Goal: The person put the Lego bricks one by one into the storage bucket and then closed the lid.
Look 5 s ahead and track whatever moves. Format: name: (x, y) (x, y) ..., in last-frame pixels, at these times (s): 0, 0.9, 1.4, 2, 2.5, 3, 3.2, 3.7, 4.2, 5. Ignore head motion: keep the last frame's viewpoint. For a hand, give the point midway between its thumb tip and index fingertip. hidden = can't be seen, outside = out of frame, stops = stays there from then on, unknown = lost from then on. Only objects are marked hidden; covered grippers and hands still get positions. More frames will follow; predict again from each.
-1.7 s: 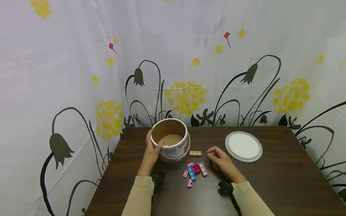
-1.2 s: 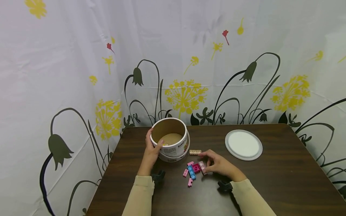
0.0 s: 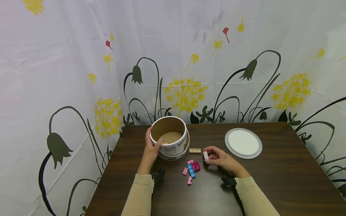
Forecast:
long light pink Lego brick: (206, 157) (210, 146) (207, 148) (202, 137) (171, 112) (171, 120) (171, 120) (171, 127) hidden hidden
right hand: (198, 154) (202, 147) (202, 146) (201, 135) (167, 109) (165, 113) (165, 113) (165, 112) (163, 114) (161, 118)

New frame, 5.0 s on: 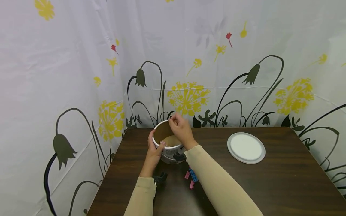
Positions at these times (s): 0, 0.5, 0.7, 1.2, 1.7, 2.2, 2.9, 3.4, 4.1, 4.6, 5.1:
long tan Lego brick: (197, 154) (197, 154) (197, 154) (197, 154) (197, 154) (197, 154) (197, 155) (198, 156) (199, 153) (201, 155) (201, 145)
right hand: (164, 121) (163, 123) (163, 124) (179, 132) (201, 145) (196, 151) (193, 154) (193, 155) (194, 152) (197, 149) (198, 140)

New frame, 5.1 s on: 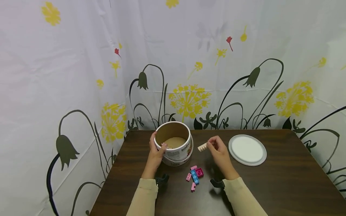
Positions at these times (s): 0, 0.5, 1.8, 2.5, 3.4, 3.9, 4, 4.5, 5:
long tan Lego brick: (203, 147) (183, 117) (169, 130) hidden hidden hidden hidden hidden hidden
right hand: (200, 142) (182, 116) (167, 123) (168, 121) (167, 127) (175, 130) (180, 132) (200, 153) (194, 164)

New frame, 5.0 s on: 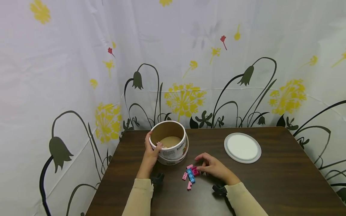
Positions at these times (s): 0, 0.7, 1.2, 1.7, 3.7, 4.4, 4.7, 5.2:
square magenta Lego brick: (195, 171) (195, 171) (196, 169) (201, 156) hidden (166, 122) (167, 122) (165, 132)
right hand: (190, 163) (187, 169) (187, 167) (193, 153) unknown

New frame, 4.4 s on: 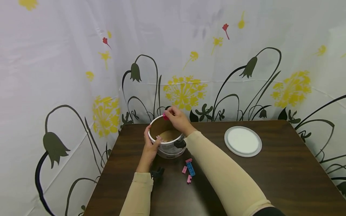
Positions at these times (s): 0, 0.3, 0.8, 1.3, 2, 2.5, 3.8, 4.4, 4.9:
square magenta Lego brick: (165, 116) (166, 117) (164, 127) (167, 135) stops
right hand: (160, 113) (159, 114) (160, 114) (161, 115) (157, 120) (165, 127) (183, 157) (182, 158) (182, 160)

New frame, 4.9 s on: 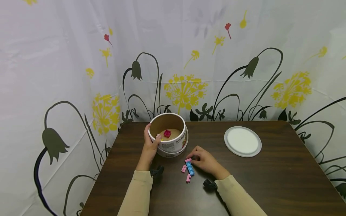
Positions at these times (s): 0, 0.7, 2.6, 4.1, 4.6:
small pink Lego brick: (188, 160) (194, 154) (168, 110) (166, 112) hidden
right hand: (182, 159) (185, 151) (162, 106) (159, 110) (160, 110)

